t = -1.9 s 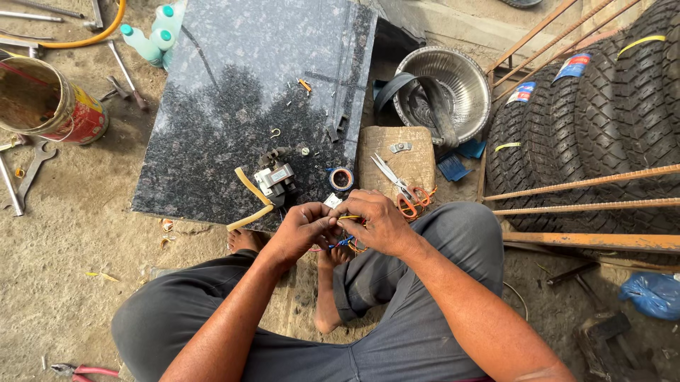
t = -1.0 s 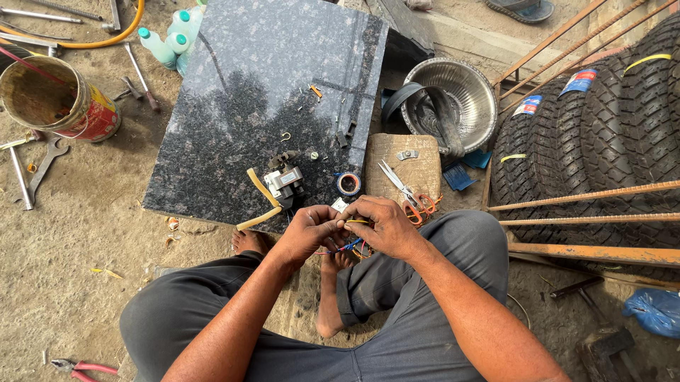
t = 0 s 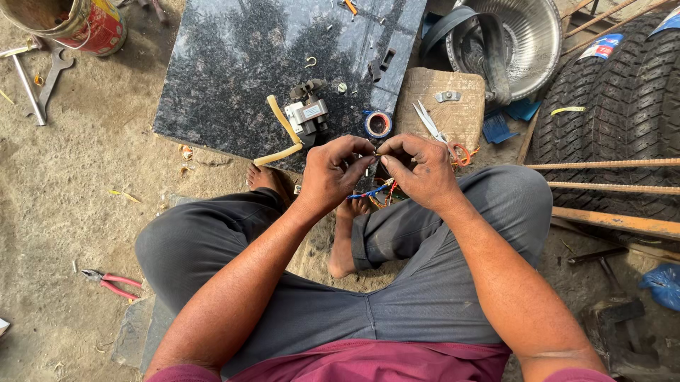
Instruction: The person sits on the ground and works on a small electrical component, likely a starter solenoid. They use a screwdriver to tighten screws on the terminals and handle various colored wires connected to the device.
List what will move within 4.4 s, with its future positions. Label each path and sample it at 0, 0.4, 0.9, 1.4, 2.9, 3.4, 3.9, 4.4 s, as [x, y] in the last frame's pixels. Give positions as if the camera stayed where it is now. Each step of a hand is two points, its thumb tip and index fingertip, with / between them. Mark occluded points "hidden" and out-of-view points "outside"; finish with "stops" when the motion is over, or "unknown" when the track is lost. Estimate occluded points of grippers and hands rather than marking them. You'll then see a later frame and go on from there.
small switch with colored wiring harness: [380, 183] [376, 169] [377, 173] [412, 171] [477, 143] [480, 156] [475, 136] [470, 125]
left hand: [374, 160]/[370, 149] [370, 149]/[369, 136] [371, 142]/[369, 135] [406, 138]/[403, 139] [481, 80]/[480, 95] [488, 97]/[486, 113] [463, 82]/[465, 95] [471, 81]/[466, 72]
right hand: [383, 157]/[382, 150] [379, 150]/[377, 143] [385, 147]/[379, 136] [417, 143]/[417, 131] [498, 89]/[495, 74] [502, 106]/[488, 89] [489, 88]/[484, 73] [485, 76]/[488, 69]

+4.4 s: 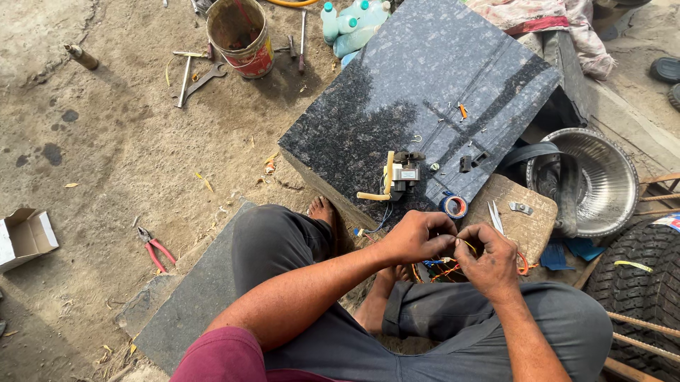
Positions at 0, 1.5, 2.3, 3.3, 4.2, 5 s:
small switch with colored wiring harness: [446, 260] [439, 251] [412, 251] [408, 248] [418, 241] [417, 241]
left hand: [451, 241]/[451, 235] [441, 234]/[437, 220] [401, 245]/[393, 229] [401, 232]/[399, 228] [414, 225]/[419, 220] [415, 226]/[418, 221]
right hand: [461, 240]/[463, 238] [446, 232]/[446, 226] [428, 233]/[429, 230] [423, 232]/[424, 230] [427, 229]/[429, 229] [426, 228]/[428, 229]

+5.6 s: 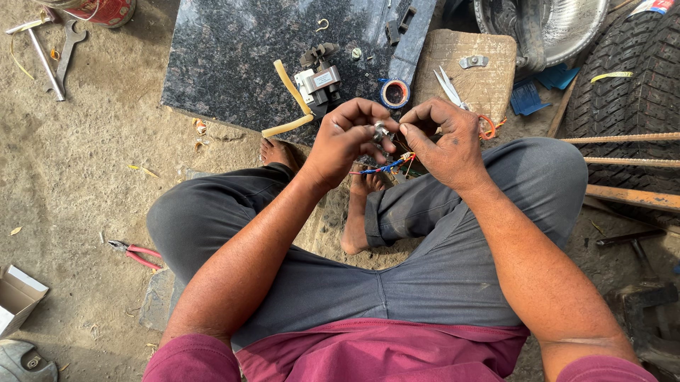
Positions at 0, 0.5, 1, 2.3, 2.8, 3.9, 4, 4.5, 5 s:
small switch with colored wiring harness: [399, 153] [393, 155] [392, 159] [390, 156] [386, 157] [394, 152] stops
left hand: [376, 126]/[385, 115] [385, 132]/[382, 133] [385, 142]/[382, 137] [381, 129]/[379, 131] [382, 136]/[379, 137] [371, 137]/[381, 112] [375, 135]/[382, 112] [376, 131]/[385, 109] [380, 136]/[387, 111]
right hand: [404, 128]/[407, 125] [395, 134]/[398, 129] [394, 138]/[400, 138] [395, 132]/[398, 131] [392, 141]/[396, 139] [399, 126]/[399, 122] [400, 126]/[401, 121] [405, 123]/[407, 116] [406, 120]/[407, 118]

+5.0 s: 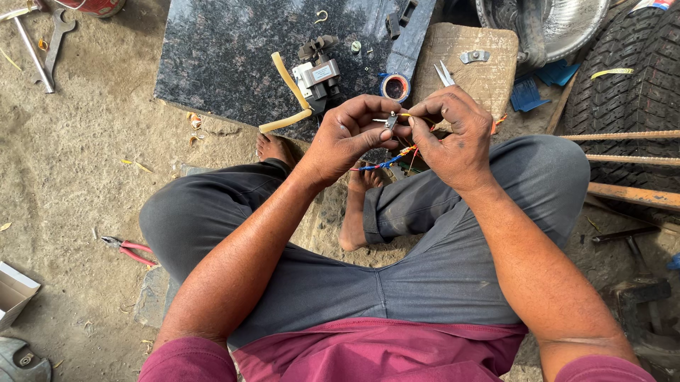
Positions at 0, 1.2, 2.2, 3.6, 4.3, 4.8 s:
small switch with colored wiring harness: [404, 144] [398, 148] [397, 149] [391, 153] [391, 151] [386, 154]
left hand: [388, 132]/[395, 105] [385, 122]/[388, 121] [389, 129]/[391, 123] [385, 134]/[383, 129] [380, 126]/[383, 128] [381, 137]/[382, 134]
right hand: [416, 115]/[418, 113] [402, 125]/[405, 120] [399, 129]/[405, 132] [396, 135]/[400, 138] [397, 130]/[401, 130] [392, 134]/[397, 134]

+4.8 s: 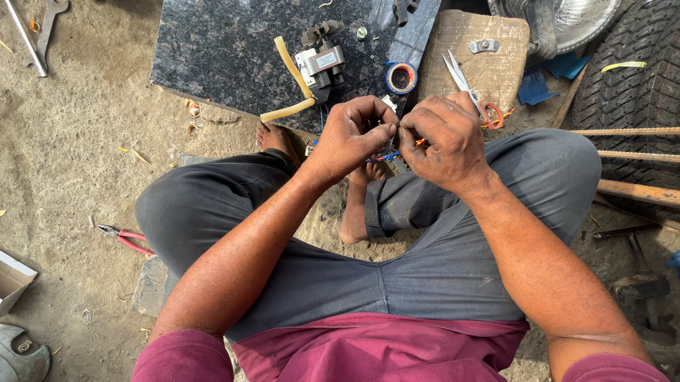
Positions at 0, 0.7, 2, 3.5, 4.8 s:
left hand: [390, 130]/[391, 128] [391, 140]/[392, 132] [393, 120]/[390, 114] [389, 115]/[398, 106] [391, 124]/[390, 97]
right hand: [402, 127]/[408, 128] [411, 133]/[407, 141] [409, 125]/[408, 129] [411, 116]/[418, 118] [406, 121]/[416, 120]

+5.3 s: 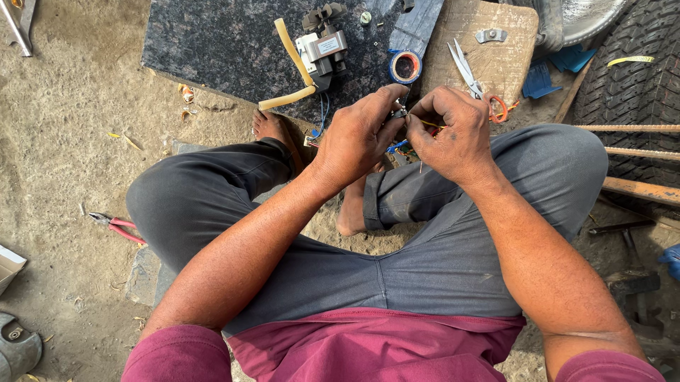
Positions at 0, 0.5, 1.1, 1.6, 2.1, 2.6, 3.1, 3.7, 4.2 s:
left hand: [403, 124]/[403, 87] [403, 127]/[403, 91] [407, 129]/[408, 93] [408, 127]/[407, 89] [401, 120]/[400, 97] [399, 111]/[405, 94] [406, 112]/[408, 86] [402, 113]/[404, 100] [385, 94]/[388, 86]
right hand: [412, 117]/[422, 117] [411, 120]/[424, 119] [417, 111]/[422, 111] [421, 112]/[420, 105] [417, 109]/[415, 102] [415, 111]/[419, 103] [414, 111]/[428, 102] [409, 118]/[416, 108] [465, 72]/[470, 74]

